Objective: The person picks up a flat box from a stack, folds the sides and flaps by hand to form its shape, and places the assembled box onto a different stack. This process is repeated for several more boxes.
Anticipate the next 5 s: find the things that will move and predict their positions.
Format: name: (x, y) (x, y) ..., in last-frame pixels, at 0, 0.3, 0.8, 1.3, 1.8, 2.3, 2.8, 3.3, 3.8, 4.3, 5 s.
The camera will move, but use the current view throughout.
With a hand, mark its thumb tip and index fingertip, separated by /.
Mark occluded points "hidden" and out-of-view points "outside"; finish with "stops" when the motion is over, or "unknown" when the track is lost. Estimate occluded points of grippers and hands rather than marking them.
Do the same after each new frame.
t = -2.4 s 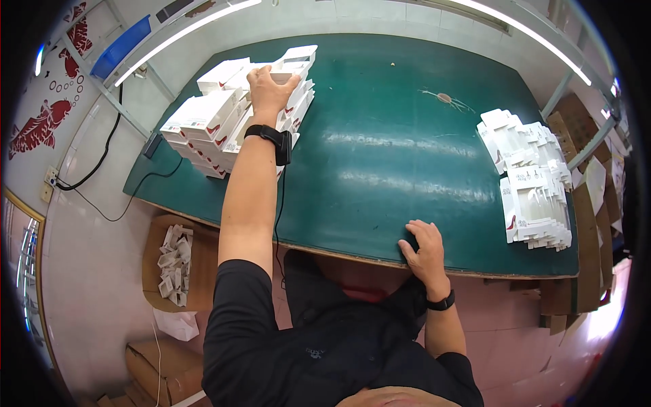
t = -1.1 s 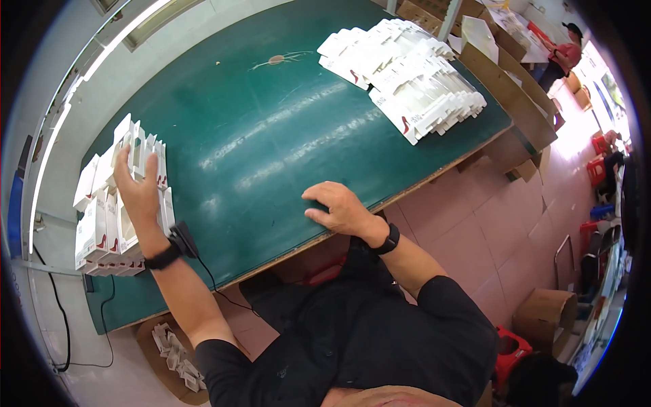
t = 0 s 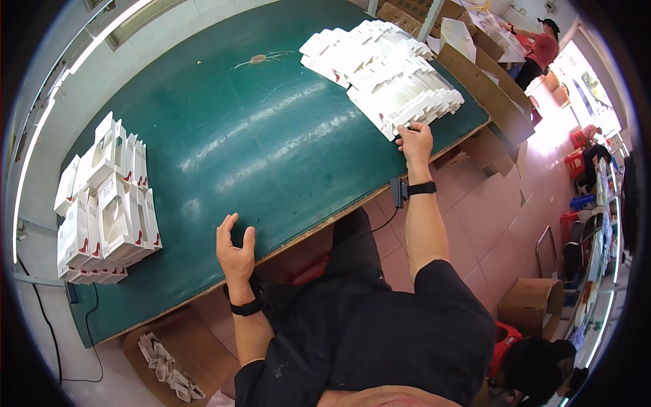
white window box: (386, 100) (386, 99) (388, 99) (281, 148) (257, 189) (246, 208) (254, 209) (257, 212) (254, 216) (250, 219) (247, 230)
left hand: (249, 228)/(235, 216) (249, 228)/(236, 217) (250, 229)/(238, 217) (281, 207)/(268, 180) (256, 213)/(244, 192) (265, 214)/(214, 189) (246, 217)/(205, 194) (254, 230)/(209, 199) (259, 237)/(218, 207) (250, 238)/(215, 209) (253, 244)/(213, 229)
right hand: (399, 127)/(410, 125) (398, 125)/(409, 122) (403, 129)/(407, 124) (323, 169)/(321, 156) (300, 181)/(297, 156) (266, 219)/(261, 175) (273, 202)/(264, 179) (274, 201)/(269, 165) (275, 205)/(269, 175) (275, 211)/(277, 183) (277, 213)/(279, 182)

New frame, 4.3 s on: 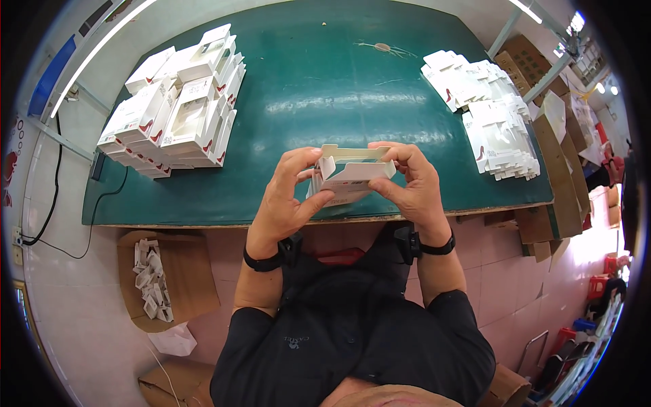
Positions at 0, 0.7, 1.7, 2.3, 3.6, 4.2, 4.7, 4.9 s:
white window box: (351, 177) (348, 185) (346, 193) (343, 187) (343, 185) (344, 180) (344, 161) (337, 156)
left hand: (332, 195)/(318, 152) (334, 202)/(311, 168) (326, 208)/(340, 191) (332, 202)/(335, 177) (332, 202)/(328, 180) (332, 200)/(323, 166) (342, 204)/(321, 163) (349, 208)/(329, 168)
right hand: (370, 182)/(384, 159) (373, 185)/(390, 158) (365, 195)/(371, 171) (360, 195)/(362, 163) (361, 191)/(365, 174) (360, 193)/(369, 151) (367, 185)/(364, 167) (347, 194)/(340, 183)

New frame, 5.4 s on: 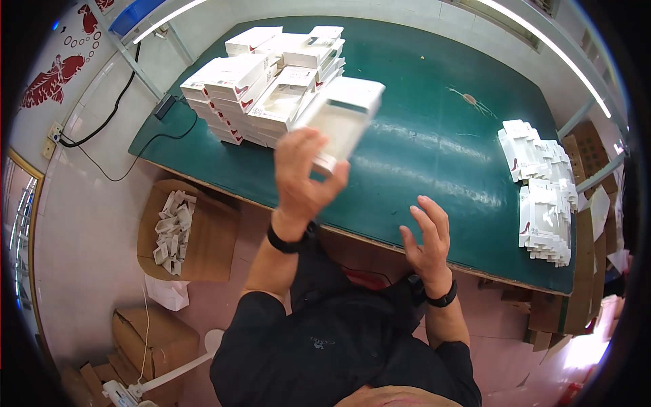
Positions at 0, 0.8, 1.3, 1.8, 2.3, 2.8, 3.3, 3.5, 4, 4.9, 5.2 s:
white window box: (337, 122) (278, 89) (277, 83) stops
white window box: (540, 217) (540, 217) (540, 217) (540, 217) (539, 215) (537, 225) (447, 199) (425, 210) (409, 200) (412, 204) (416, 209)
left hand: (341, 162)/(325, 139) (285, 108)/(273, 93) (276, 105)/(261, 94) (327, 181)/(322, 168) (346, 201)/(344, 191) (349, 202)/(347, 192) (415, 228)/(428, 207) (409, 219)/(419, 202) (407, 221)/(396, 176) (415, 222)/(382, 165) (402, 215)/(377, 164)
right hand: (406, 227)/(412, 211) (410, 238)/(417, 225) (405, 238)/(411, 227) (483, 233)/(491, 224) (532, 236)/(550, 242) (543, 239)/(546, 243) (479, 218)/(477, 218) (463, 220)/(457, 208) (422, 221)/(441, 189) (414, 221)/(429, 197) (416, 223)/(434, 194)

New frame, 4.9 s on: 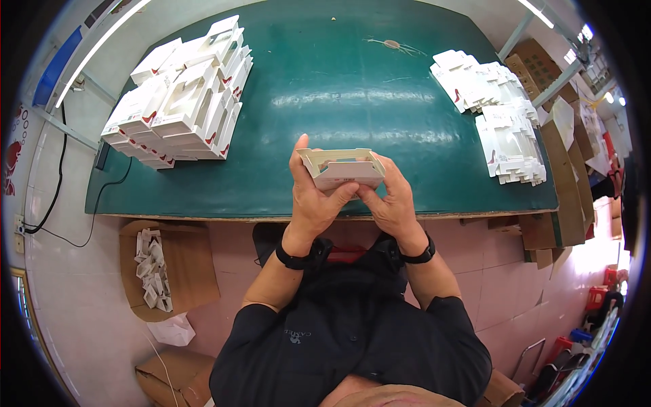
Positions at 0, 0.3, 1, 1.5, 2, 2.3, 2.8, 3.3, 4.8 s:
white window box: (344, 171) (349, 174) (345, 178) (344, 183) (350, 188) (349, 192) (349, 194) (347, 199) (344, 192)
left hand: (356, 187)/(304, 139) (338, 185)/(296, 141) (329, 194)/(315, 154) (329, 197)/(308, 163) (327, 203)/(338, 167) (333, 207)/(358, 174) (334, 213)/(358, 186) (337, 217)/(358, 194) (334, 206)/(327, 184)
right hand: (355, 186)/(363, 156) (359, 187)/(369, 152) (364, 185)/(375, 149) (376, 178)/(390, 155) (375, 186)/(385, 159) (372, 193)/(381, 162) (375, 195)/(381, 167) (369, 208)/(365, 175) (371, 198)/(371, 177)

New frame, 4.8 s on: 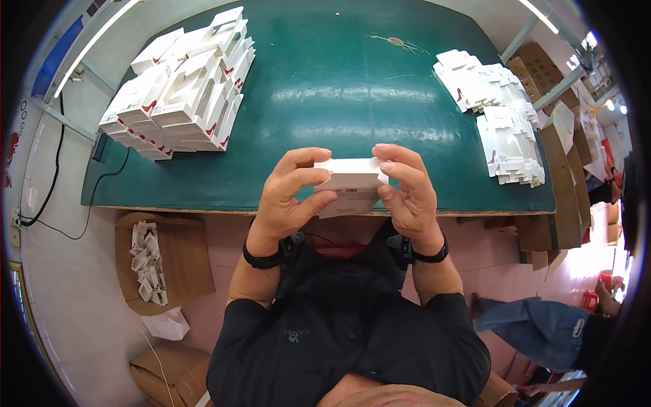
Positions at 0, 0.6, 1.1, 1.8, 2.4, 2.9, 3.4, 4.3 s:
white window box: (350, 185) (348, 184) (353, 183) (357, 180) (339, 161) (324, 143) (314, 96) (269, 66)
left hand: (337, 200)/(330, 177) (329, 197)/(318, 172) (332, 197)/(325, 167) (341, 195)/(334, 165) (320, 186)/(329, 155) (318, 187)/(329, 174) (286, 187)/(277, 170) (291, 192)/(285, 178)
right hand: (375, 192)/(375, 172) (358, 189)/(365, 153) (355, 190)/(364, 164) (362, 189)/(373, 162) (363, 181)/(378, 141) (363, 163)/(359, 147) (345, 123)/(341, 115) (283, 78)/(286, 79)

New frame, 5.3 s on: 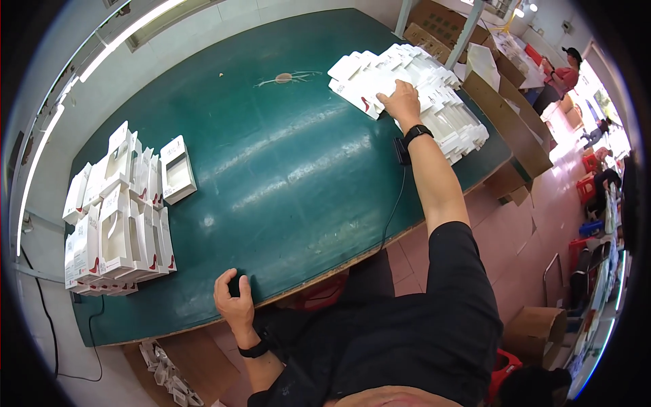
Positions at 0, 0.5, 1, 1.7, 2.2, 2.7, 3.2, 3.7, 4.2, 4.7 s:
white window box: (363, 84) (367, 86) (295, 190) (256, 271) (264, 261) (263, 269) (263, 274) (265, 284) (267, 288) (269, 291)
left hand: (243, 279)/(234, 273) (242, 278)/(234, 274) (279, 259)/(259, 237) (277, 271)/(237, 246) (274, 269)/(218, 246) (262, 277)/(221, 253) (270, 280)/(230, 257) (272, 285)/(226, 274) (273, 291)/(227, 279) (269, 290)/(255, 267)
right hand: (380, 96)/(396, 84) (381, 95)/(392, 84) (338, 166)/(332, 158) (283, 272)/(270, 226) (281, 255)/(273, 217) (284, 255)/(275, 215) (283, 258)/(278, 230) (289, 263)/(283, 231) stops

